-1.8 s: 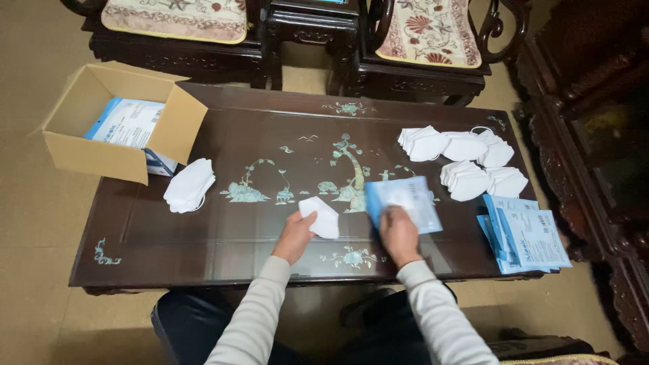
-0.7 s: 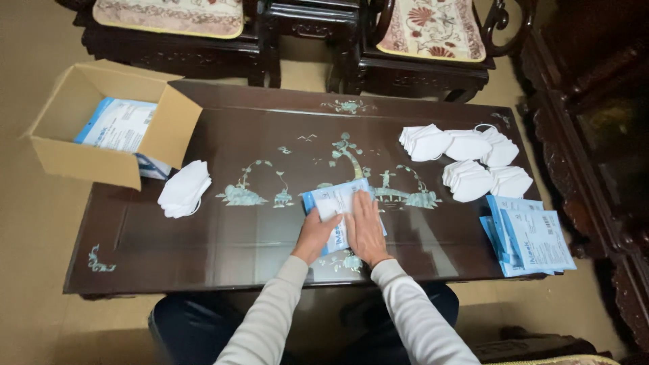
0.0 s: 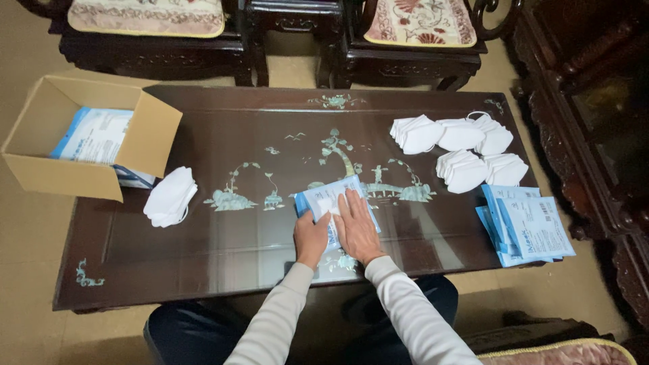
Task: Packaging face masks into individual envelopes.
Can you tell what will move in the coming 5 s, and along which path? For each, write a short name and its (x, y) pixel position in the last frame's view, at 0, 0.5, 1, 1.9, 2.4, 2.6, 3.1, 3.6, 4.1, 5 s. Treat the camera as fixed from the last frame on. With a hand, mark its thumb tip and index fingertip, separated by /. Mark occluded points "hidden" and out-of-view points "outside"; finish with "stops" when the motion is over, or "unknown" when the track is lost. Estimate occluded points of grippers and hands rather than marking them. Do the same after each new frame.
blue and white mask envelope: (336, 212) (335, 214) (379, 205) (410, 202) stops
white folded face mask: (169, 198) (169, 198) (169, 198) (169, 198) (168, 195) (168, 195) (171, 191) (303, 202) (306, 208) (304, 220)
left hand: (329, 214)/(323, 214) (256, 199)/(258, 195) (125, 151)/(127, 144) (168, 204)/(147, 196) (175, 202)/(140, 188) (176, 202)/(138, 189) (170, 200)/(168, 194) (309, 216)/(308, 215) (305, 219)/(306, 215) (303, 215)/(296, 215)
right hand: (335, 217)/(339, 196) (327, 221)/(334, 198) (371, 211)/(375, 190) (402, 204)/(407, 189) (404, 203)/(409, 187) (405, 203)/(411, 187) (405, 203)/(425, 186) (313, 212)/(315, 216) (315, 216)/(315, 218) (373, 197)/(377, 190)

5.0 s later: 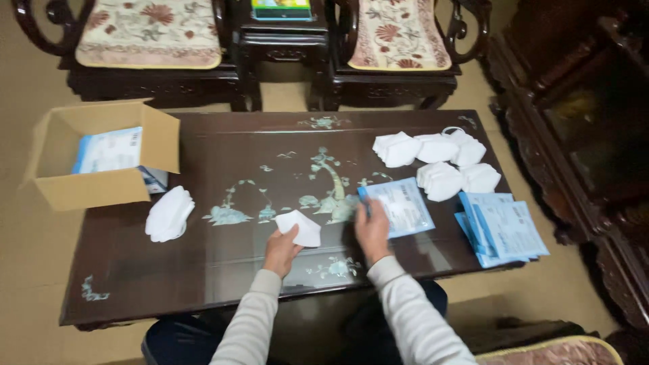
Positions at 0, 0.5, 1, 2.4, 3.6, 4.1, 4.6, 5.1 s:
blue and white mask envelope: (398, 208) (394, 206) (337, 215) (325, 223) (404, 215) stops
white folded face mask: (299, 228) (303, 229) (307, 231) (312, 219) hidden hidden hidden hidden
white folded face mask: (168, 215) (168, 215) (168, 215) (168, 215) (168, 215) (168, 215) (167, 211) (297, 220)
left hand: (298, 224)/(292, 225) (299, 223)/(296, 223) (309, 227)/(304, 227) (321, 223)/(316, 222) (285, 228)/(281, 224) (174, 220)/(157, 216) (169, 223)/(159, 214) (293, 222)/(286, 220)
right hand: (361, 204)/(364, 198) (374, 215)/(378, 214) (324, 225)/(327, 225) (325, 228)/(329, 208) (399, 220)/(400, 206) (390, 215)/(398, 200) (388, 216)/(396, 203) (311, 217)/(312, 211)

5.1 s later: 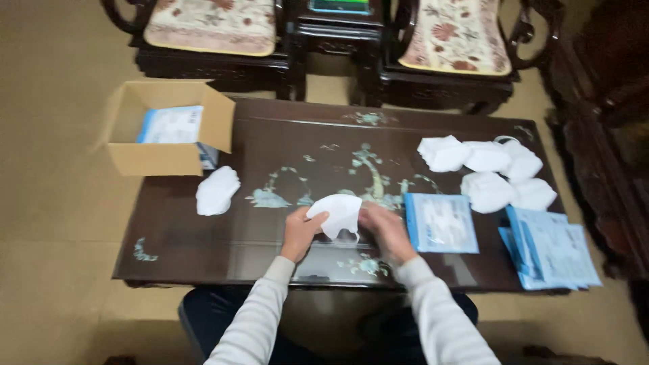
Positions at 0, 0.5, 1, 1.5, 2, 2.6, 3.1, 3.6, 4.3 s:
blue and white mask envelope: (441, 223) (441, 223) (441, 223) (441, 223) (441, 223) (441, 222) (382, 218) (355, 221) (358, 218)
white folded face mask: (336, 213) (346, 204) (342, 203) (341, 227) (337, 218) (338, 219) (351, 226) (340, 222) (349, 211)
left hand: (329, 214)/(323, 212) (340, 216)/(335, 216) (337, 219)/(338, 215) (335, 216)/(334, 209) (335, 214)/(329, 213) (337, 214)/(333, 213) (354, 223)/(351, 223) (333, 210)/(334, 215) (351, 219)/(346, 221)
right hand: (349, 213)/(350, 207) (348, 217)/(348, 217) (346, 217)/(345, 220) (348, 221)/(349, 214) (401, 207)/(407, 201) (418, 223)/(424, 222) (371, 221)/(374, 221) (361, 219)/(371, 200) (358, 223)/(364, 202)

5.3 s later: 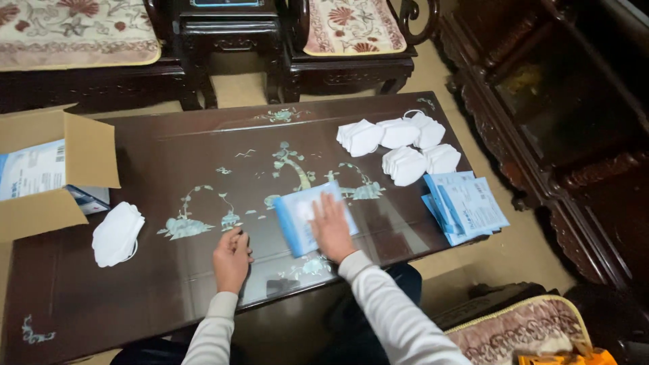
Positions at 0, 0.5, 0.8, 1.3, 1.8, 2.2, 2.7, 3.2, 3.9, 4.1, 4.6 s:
blue and white mask envelope: (314, 218) (371, 206) stops
white folded face mask: (118, 234) (118, 234) (118, 234) (121, 230) (122, 217) (253, 209) (266, 213) (257, 213) (264, 222) (267, 235) (261, 225)
left hand: (244, 237)/(241, 232) (253, 234)/(248, 228) (121, 236)/(107, 231) (123, 246)/(99, 239) (127, 230)/(120, 228) (246, 223)/(245, 219) (254, 224)/(254, 223) (261, 221)/(261, 223) (263, 232)/(262, 226) (258, 230)/(255, 218) (260, 220)/(256, 220)
right hand: (310, 221)/(313, 202) (363, 209)/(369, 191) (359, 207)/(365, 190) (360, 209)/(366, 192) (358, 207)/(366, 191) (357, 209)/(368, 192) (285, 208)/(287, 193) (268, 224)/(270, 226) (279, 216)/(273, 220) (274, 223)/(274, 217) (304, 206)/(309, 199)

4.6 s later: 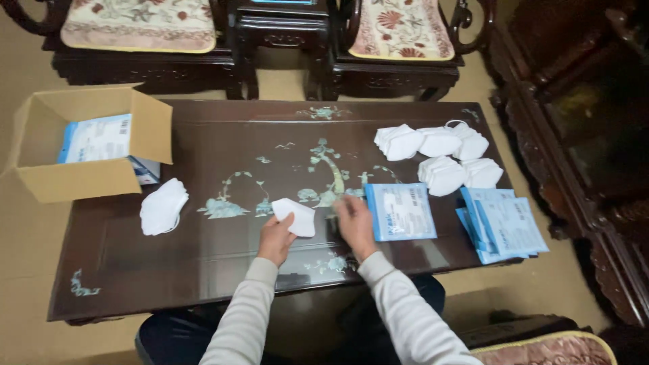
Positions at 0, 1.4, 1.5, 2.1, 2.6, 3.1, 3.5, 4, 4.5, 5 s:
blue and white mask envelope: (401, 211) (322, 220) (321, 218) (321, 214) (321, 216) (322, 215) (333, 212) (391, 209) stops
white folded face mask: (295, 217) (305, 221) (303, 222) (309, 210) (310, 211) (311, 209) hidden hidden hidden hidden
left hand: (294, 212)/(289, 211) (302, 220)/(302, 216) (292, 215)/(296, 216) (322, 212)/(317, 213) (316, 216)/(313, 213) (315, 218)/(309, 222) (281, 218)/(277, 215) (275, 215)/(274, 211) (174, 216)/(153, 220) (174, 217)/(152, 213)
right hand: (338, 204)/(343, 198) (306, 230)/(312, 231) (316, 217)/(321, 214) (323, 216)/(330, 195) (321, 217)/(326, 197) (318, 218)/(324, 198) (327, 214)/(335, 194) (383, 207)/(391, 192) stops

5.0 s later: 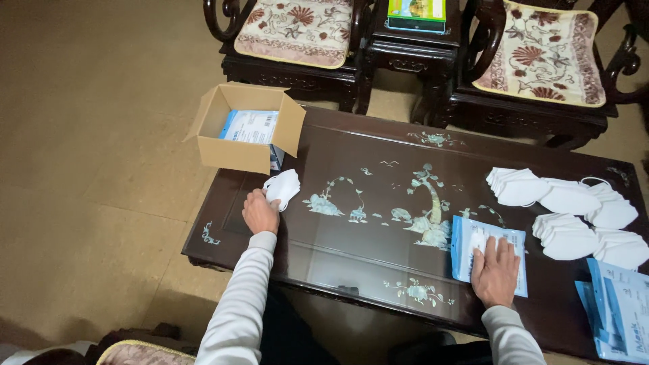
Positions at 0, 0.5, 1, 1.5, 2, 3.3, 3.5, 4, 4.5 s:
blue and white mask envelope: (489, 255) (489, 255) (490, 255) (490, 255) (490, 255) (489, 255) (474, 252) (443, 248) (428, 249)
white folded face mask: (281, 189) (370, 216) (397, 231) (390, 222) (393, 236) (390, 235) (400, 244) (409, 250) (409, 243)
left hand: (279, 202)/(265, 194) (356, 217)/(351, 225) (383, 233)/(382, 231) (384, 232)/(383, 234) (383, 239)/(382, 236) (386, 232)/(384, 231) (395, 238)/(394, 239) (405, 249)/(400, 247) (404, 233)/(402, 237)
right hand: (477, 253)/(491, 237) (475, 252)/(494, 239) (420, 236)/(425, 225) (394, 236)/(392, 238) (403, 234)/(397, 238) (459, 250)/(466, 249) (452, 249)/(454, 251) (425, 250)/(425, 254) (424, 247)/(435, 229)

